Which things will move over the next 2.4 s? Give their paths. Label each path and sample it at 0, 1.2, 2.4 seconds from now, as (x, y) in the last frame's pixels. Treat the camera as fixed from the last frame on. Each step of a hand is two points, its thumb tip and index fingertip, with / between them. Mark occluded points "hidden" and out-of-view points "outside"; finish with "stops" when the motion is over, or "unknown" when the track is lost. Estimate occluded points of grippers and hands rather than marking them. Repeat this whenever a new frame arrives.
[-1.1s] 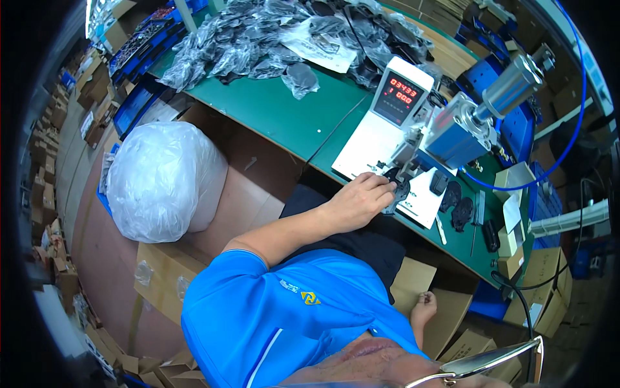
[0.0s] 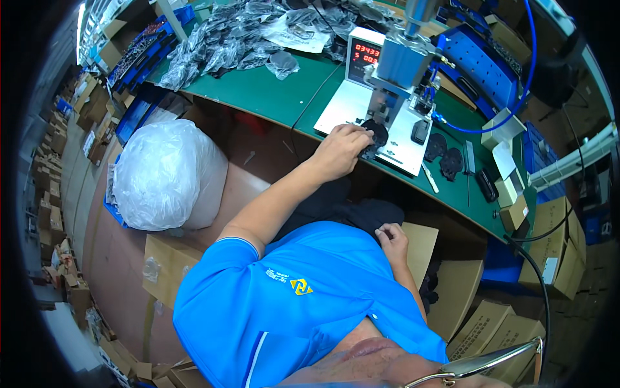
black oval plastic part: (374, 135) (451, 272) hidden
left hand: (352, 152)/(369, 142) (344, 217)/(349, 198) (249, 189)/(253, 188)
right hand: (378, 231)/(380, 229) (451, 268)/(459, 263) (271, 145)/(282, 151)

